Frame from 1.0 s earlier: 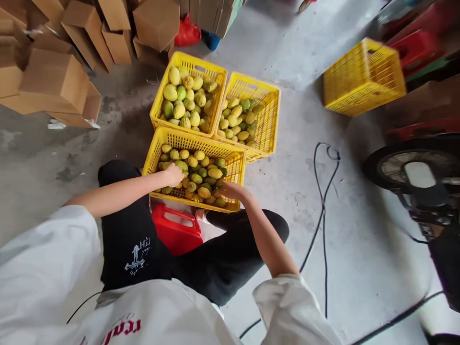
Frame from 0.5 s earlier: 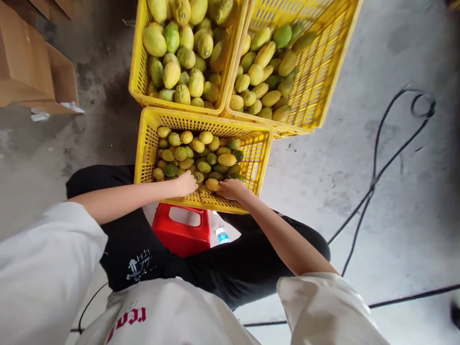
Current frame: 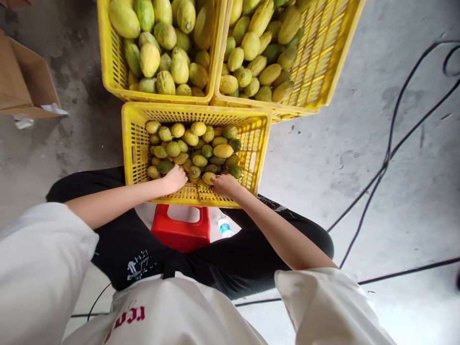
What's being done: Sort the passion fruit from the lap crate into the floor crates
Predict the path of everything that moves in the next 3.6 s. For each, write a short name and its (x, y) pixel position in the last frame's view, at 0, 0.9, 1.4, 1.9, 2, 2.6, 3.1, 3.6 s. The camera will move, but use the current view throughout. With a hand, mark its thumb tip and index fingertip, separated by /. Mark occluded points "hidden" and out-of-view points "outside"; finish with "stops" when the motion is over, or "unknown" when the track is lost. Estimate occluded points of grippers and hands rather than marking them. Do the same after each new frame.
pale yellow passion fruit: hidden hidden (182, 163) (165, 200) (158, 214) (160, 224) (160, 229) (164, 228)
yellow passion fruit: (209, 178) hidden hidden hidden hidden (205, 232) (194, 225) (193, 224)
left hand: (181, 179)/(182, 183) (183, 163)/(188, 155) (190, 169)/(187, 158) unknown
right hand: (214, 186)/(213, 183) (208, 179)/(205, 178) (209, 178)/(206, 177) (206, 181)/(205, 172) (204, 183)/(204, 170) (197, 245)/(199, 219) (198, 233)/(190, 210) (194, 235)/(192, 204)

